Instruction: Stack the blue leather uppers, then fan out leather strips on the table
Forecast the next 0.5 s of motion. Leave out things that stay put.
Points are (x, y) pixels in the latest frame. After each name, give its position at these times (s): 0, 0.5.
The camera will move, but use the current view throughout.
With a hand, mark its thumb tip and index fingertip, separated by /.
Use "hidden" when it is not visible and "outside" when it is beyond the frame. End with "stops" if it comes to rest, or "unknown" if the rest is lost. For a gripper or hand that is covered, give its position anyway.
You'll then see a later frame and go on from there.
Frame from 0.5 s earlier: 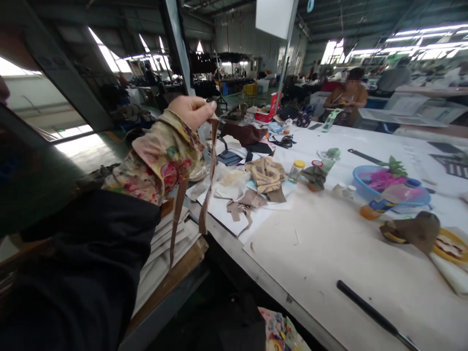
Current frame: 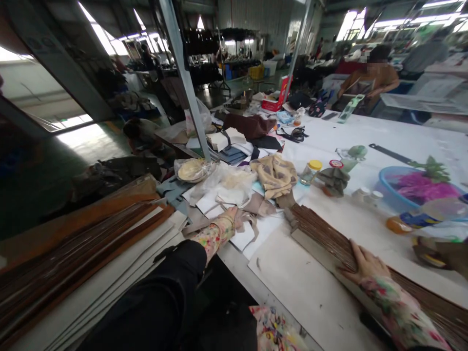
stack of cream-backed leather strips: (358, 265) (351, 258)

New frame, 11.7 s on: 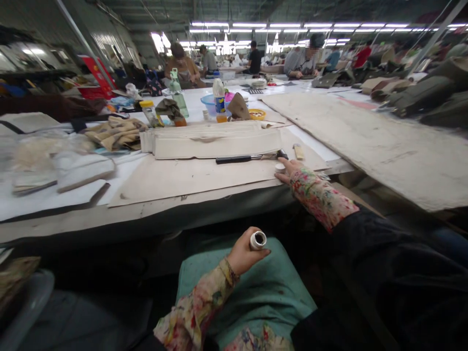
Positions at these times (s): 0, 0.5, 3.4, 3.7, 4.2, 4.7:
small white bottle: (257, 241) (266, 245) (275, 238) (272, 238) (270, 235) (281, 240)
left hand: (271, 252)/(263, 239) (278, 257)/(272, 242) (285, 246)/(281, 237) (281, 247)/(278, 237) (280, 245)/(276, 236) (291, 248)/(287, 239)
right hand: (277, 174)/(280, 158) (279, 267)/(269, 246) unknown

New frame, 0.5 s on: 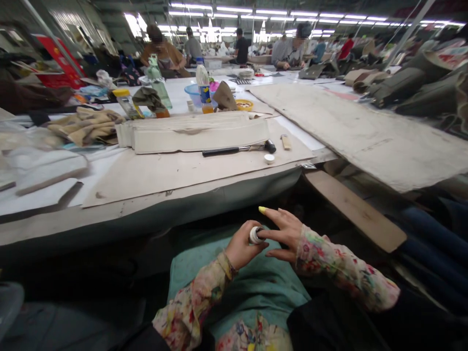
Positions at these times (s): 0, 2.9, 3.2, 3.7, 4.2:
small white bottle: (256, 235) (265, 227) (262, 228) (260, 225) (271, 229)
left hand: (268, 245)/(262, 232) (275, 235)/(271, 226) (271, 235)/(268, 226) (270, 234)/(267, 225) (281, 235)/(277, 228)

